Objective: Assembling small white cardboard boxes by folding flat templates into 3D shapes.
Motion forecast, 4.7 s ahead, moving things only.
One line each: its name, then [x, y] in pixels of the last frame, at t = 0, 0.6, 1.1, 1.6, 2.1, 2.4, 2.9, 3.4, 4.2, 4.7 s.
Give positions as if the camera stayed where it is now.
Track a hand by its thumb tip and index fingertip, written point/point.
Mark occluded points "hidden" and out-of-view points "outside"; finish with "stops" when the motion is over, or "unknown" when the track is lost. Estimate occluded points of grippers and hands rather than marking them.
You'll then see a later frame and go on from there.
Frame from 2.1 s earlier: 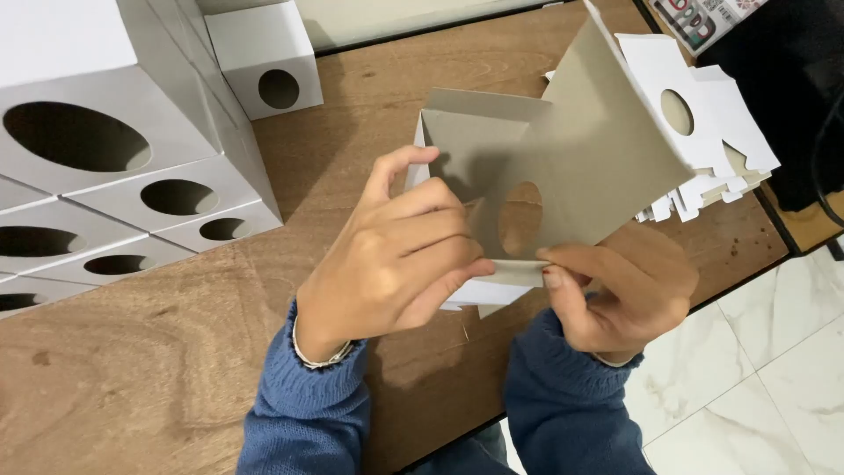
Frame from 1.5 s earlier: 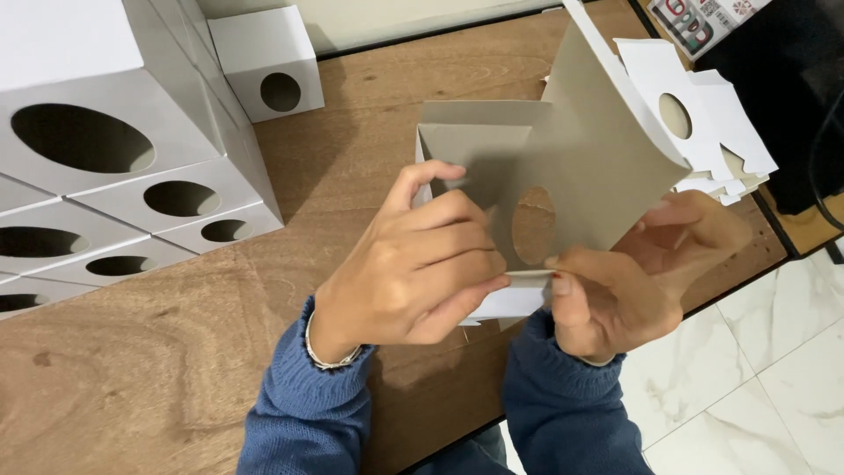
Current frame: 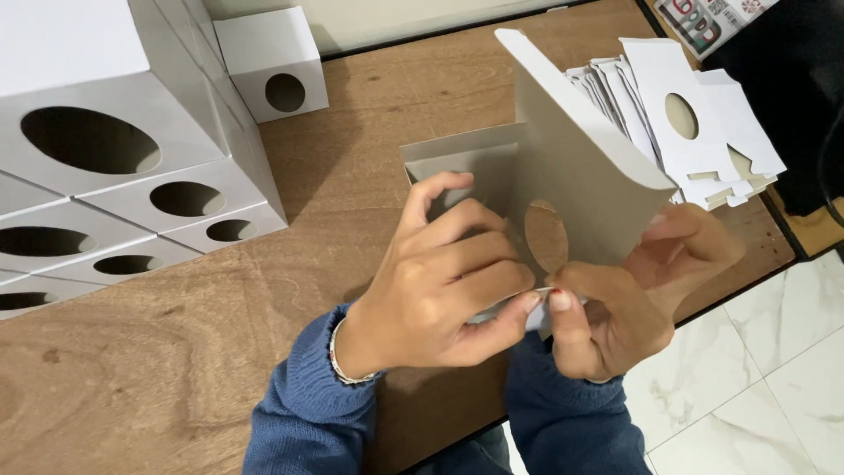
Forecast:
white cardboard box template with round hole: [527, 211] [525, 200] [505, 197] [495, 194] [457, 169] [461, 160] [501, 163] [511, 190] [491, 202] [498, 183]
left hand: [538, 286]/[518, 294] [509, 255]/[475, 269] [496, 281]/[461, 282] [391, 218]/[351, 147] [360, 118]/[326, 189] [383, 133]/[386, 128] [442, 186]/[444, 125] [466, 241]/[433, 118] [457, 263]/[476, 256] [510, 255]/[506, 261]
right hand: [572, 282]/[556, 280] [581, 255]/[556, 245] [568, 247]/[550, 243] [596, 203]/[579, 213] [576, 183]/[557, 179] [464, 231]/[514, 174] [448, 250]/[506, 157] [549, 237]/[531, 250] [509, 272]/[497, 271] [519, 239]/[527, 260]

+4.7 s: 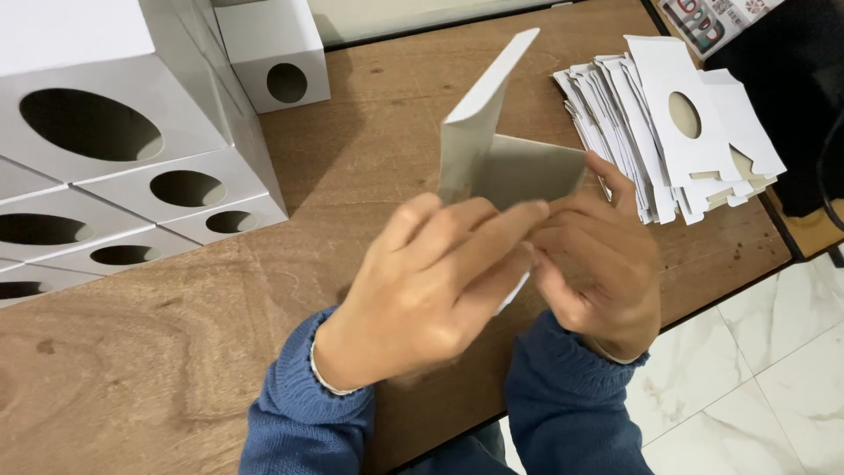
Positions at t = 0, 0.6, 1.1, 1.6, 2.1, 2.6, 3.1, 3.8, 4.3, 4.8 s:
white cardboard box template with round hole: [508, 178] [517, 234] [519, 213] [513, 215] [507, 196] [490, 216] [513, 219] [504, 227] [525, 221] [552, 273]
left hand: [521, 251]/[516, 257] [493, 267]/[439, 280] [477, 258]/[464, 301] [514, 283]/[458, 292] [501, 252]/[492, 278] [507, 260]/[474, 287] [515, 257]/[508, 280] [484, 262]/[451, 278] [479, 365]/[480, 314] [477, 255]/[471, 245]
right hand: [528, 235]/[535, 257] [578, 281]/[567, 289] [566, 286]/[561, 294] [536, 291]/[545, 287] [510, 270]/[515, 277] [505, 276]/[510, 287] [545, 281]/[549, 292] [564, 277]/[569, 256] [613, 286]/[645, 297] [670, 285]/[644, 210]

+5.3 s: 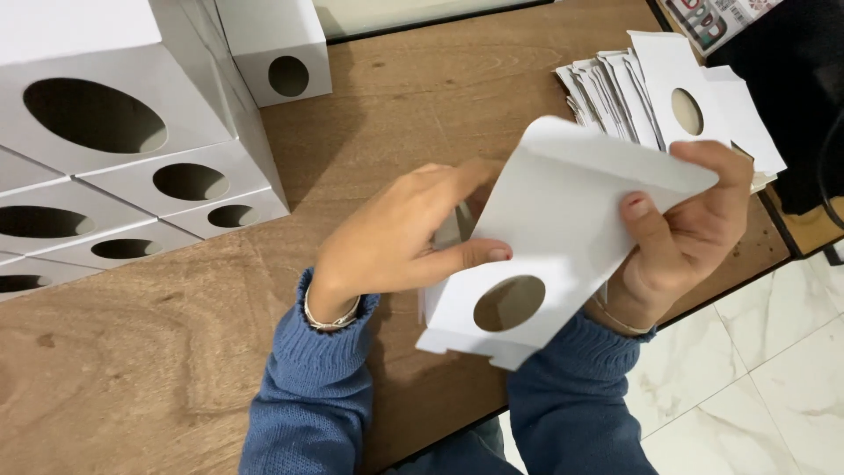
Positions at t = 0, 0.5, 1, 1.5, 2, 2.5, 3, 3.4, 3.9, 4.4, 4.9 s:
white cardboard box template with round hole: [534, 251] [496, 283] [473, 252] [493, 264] [486, 290] [482, 292] [500, 274] [494, 275] [527, 270] [535, 266] [545, 250]
left hand: [511, 248]/[513, 178] [491, 223]/[491, 221] [471, 203]/[460, 214] [483, 210]/[485, 211] [519, 233]/[510, 223] [515, 222]/[504, 225] [523, 229]/[478, 237] [460, 212]/[479, 192] [433, 224]/[449, 207] [508, 327]/[513, 316] [538, 385]/[569, 331]
right hand: [633, 198]/[679, 164] [572, 221]/[558, 229] [567, 199]/[554, 193] [605, 190]/[575, 186] [564, 215]/[555, 218] [524, 226]/[525, 233] [568, 214]/[568, 229] [605, 215]/[587, 214] [586, 233]/[621, 195] [674, 176]/[624, 172] [602, 274]/[653, 224]

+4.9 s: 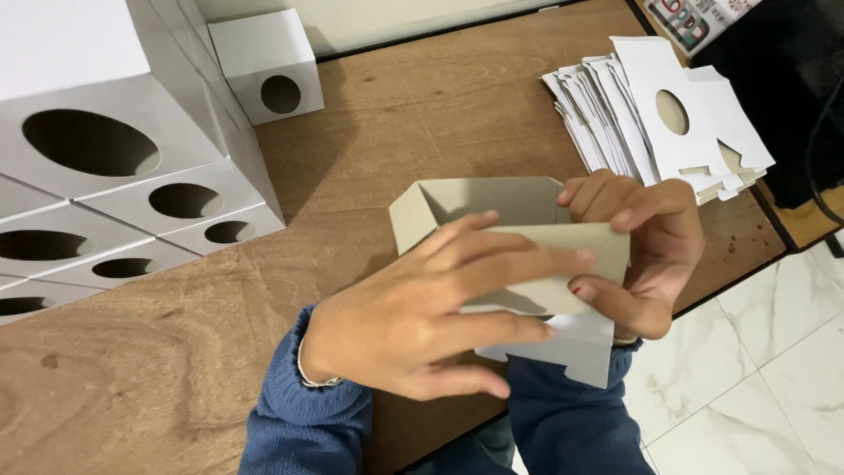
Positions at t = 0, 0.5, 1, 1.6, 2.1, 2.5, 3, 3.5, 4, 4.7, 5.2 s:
white cardboard box template with round hole: [521, 257] [494, 247] [489, 242] [484, 243] [488, 259] [490, 255] [493, 240] [491, 230] [505, 233] [495, 243] [491, 277]
left hand: [514, 389]/[545, 335] [502, 307]/[476, 287] [491, 306]/[471, 284] [452, 308]/[450, 306] [451, 287]/[445, 289] [483, 283]/[448, 294] [503, 283]/[480, 285] [498, 265]/[483, 284] [508, 274]/[481, 288] [493, 272]/[467, 286] [455, 277]/[443, 298]
right hand: [580, 278]/[624, 228] [584, 327]/[563, 268] [545, 287]/[550, 282] [554, 302]/[552, 300] [566, 275]/[566, 281] [545, 280]/[556, 279] [523, 282]/[537, 283] [511, 271]/[512, 280] [518, 269]/[521, 276] [534, 267]/[541, 274] [585, 288]/[589, 294]

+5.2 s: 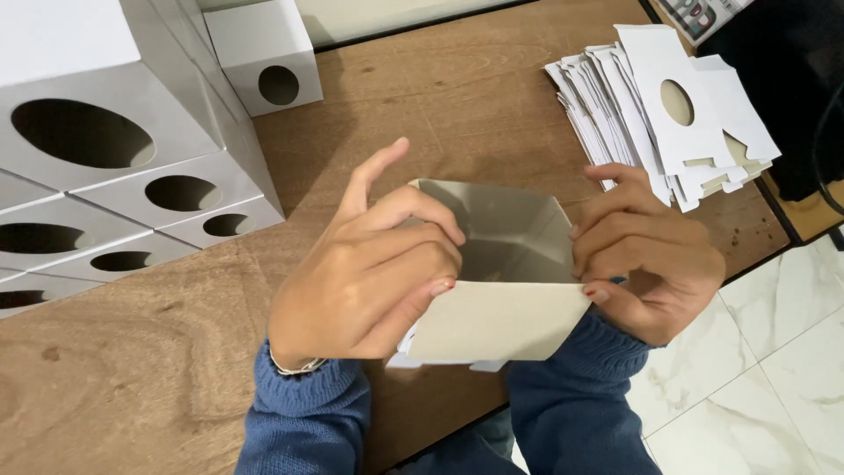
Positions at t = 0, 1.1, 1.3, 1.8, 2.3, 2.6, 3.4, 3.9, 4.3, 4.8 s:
white cardboard box template with round hole: [491, 270] [560, 145] [568, 118] [479, 137] [501, 154] [585, 110] [492, 127] [552, 207] [553, 230] [506, 215]
left hand: [452, 271]/[442, 292] [386, 187]/[402, 132] [387, 176]/[416, 166] [426, 191]/[417, 148] [467, 243]/[418, 262] [490, 283]/[474, 178] [453, 194]/[471, 195] [493, 250]/[503, 263] [478, 332]/[440, 245] [446, 198]/[362, 117]
right hand: [585, 282]/[590, 288] [719, 143]/[686, 193] [725, 147]/[694, 177] [600, 172]/[631, 128] [520, 266]/[665, 104] [592, 202]/[722, 111] [559, 169]/[705, 93] [594, 191]/[651, 112] [662, 229]/[622, 139] [585, 232]/[638, 176]

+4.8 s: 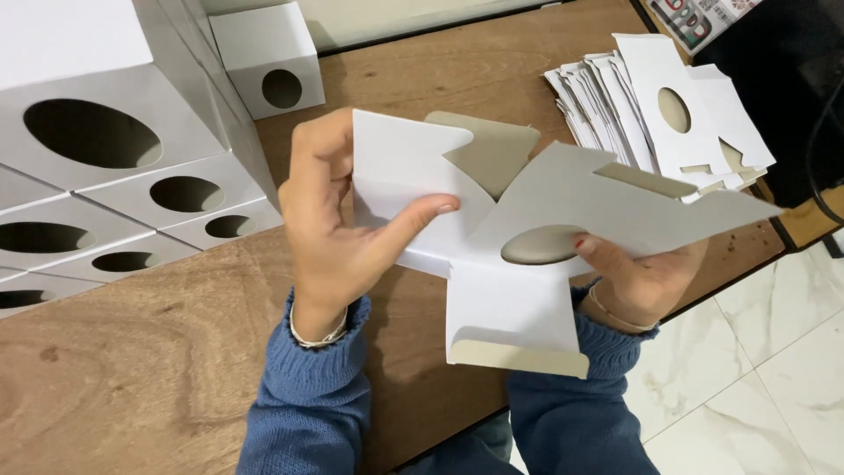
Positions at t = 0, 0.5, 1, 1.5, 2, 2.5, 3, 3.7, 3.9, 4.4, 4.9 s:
white cardboard box template with round hole: [508, 218] [501, 261] [483, 290] [475, 258] [467, 237] [474, 265] [482, 250] [464, 266] [463, 266] [472, 271] [476, 268]
left hand: [450, 200]/[368, 120] [422, 212]/[427, 191] [397, 317]/[401, 288] [354, 211]/[373, 206] [492, 213]/[524, 201] [513, 233]/[502, 217] [490, 216]/[480, 169] [490, 220]/[486, 220] [494, 215]/[488, 228] [507, 227]/[488, 237] [498, 210]/[493, 226]
right hand: [585, 235]/[636, 181] [623, 240]/[681, 235] [600, 273]/[606, 293] [532, 267]/[568, 209] [504, 256]/[574, 206] [495, 239]/[603, 242] [558, 222]/[561, 218] [527, 230]/[540, 218] [547, 222]/[544, 205] [538, 225]/[534, 226] [531, 220]/[527, 220]

